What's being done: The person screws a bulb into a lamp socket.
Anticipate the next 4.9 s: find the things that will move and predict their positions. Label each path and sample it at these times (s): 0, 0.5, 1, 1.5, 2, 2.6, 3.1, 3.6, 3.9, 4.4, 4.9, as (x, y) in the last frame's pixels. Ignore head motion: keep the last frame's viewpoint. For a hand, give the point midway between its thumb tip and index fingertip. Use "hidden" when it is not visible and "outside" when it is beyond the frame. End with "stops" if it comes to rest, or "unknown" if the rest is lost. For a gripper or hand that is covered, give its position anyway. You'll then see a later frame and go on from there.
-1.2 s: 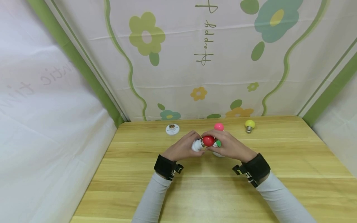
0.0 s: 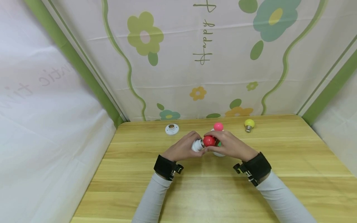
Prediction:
left hand: (204, 149) (203, 149) (204, 150) (205, 150) (205, 151) (204, 149) (206, 150) (207, 151) (205, 150) (205, 146) (206, 141)

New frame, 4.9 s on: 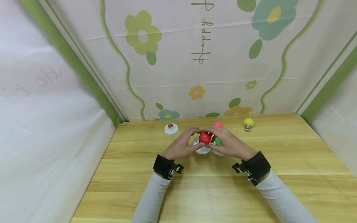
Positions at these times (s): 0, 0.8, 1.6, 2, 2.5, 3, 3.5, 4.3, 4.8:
red light bulb: (205, 138) (203, 139) (199, 140) stops
left hand: (205, 140) (204, 141) (200, 142) (199, 142) (199, 142) (199, 142) (197, 136) (182, 126) (176, 126)
right hand: (204, 140) (204, 142) (208, 137) (209, 137) (209, 137) (210, 137) (211, 136) (217, 132) (225, 129)

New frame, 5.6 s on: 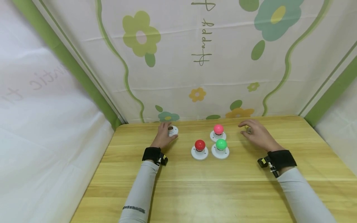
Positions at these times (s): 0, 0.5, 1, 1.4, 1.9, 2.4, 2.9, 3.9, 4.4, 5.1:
white lamp socket: (173, 131) (173, 131) (173, 131) (173, 131) (173, 131) (173, 133) (172, 133) (174, 136) (176, 137) (179, 136)
yellow light bulb: (248, 128) (248, 128) (249, 126) (250, 126) (251, 127) (252, 127) (250, 127) (241, 129) (236, 129) (230, 128)
left hand: (174, 129) (172, 130) (172, 132) (172, 133) (173, 133) (173, 134) (172, 133) (175, 136) (178, 136) (182, 136)
right hand: (242, 130) (248, 127) (251, 124) (252, 125) (252, 126) (251, 126) (250, 126) (240, 128) (235, 129) (229, 127)

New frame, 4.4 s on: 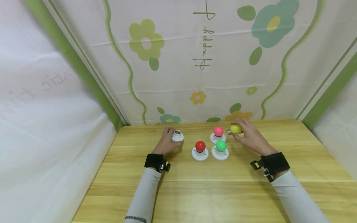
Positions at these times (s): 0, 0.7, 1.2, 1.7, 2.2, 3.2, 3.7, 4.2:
white lamp socket: (178, 136) (181, 136) (183, 137) (184, 138) (186, 138) (191, 141) (195, 143) (196, 144)
yellow light bulb: (235, 129) (229, 128) (225, 128) (219, 129) (215, 131) (209, 134) (208, 136) (206, 137)
left hand: (179, 137) (183, 137) (185, 139) (187, 140) (189, 139) (196, 142) (200, 144) (201, 145)
right hand: (234, 130) (228, 128) (224, 129) (218, 131) (214, 133) (209, 136) (207, 138) (207, 139)

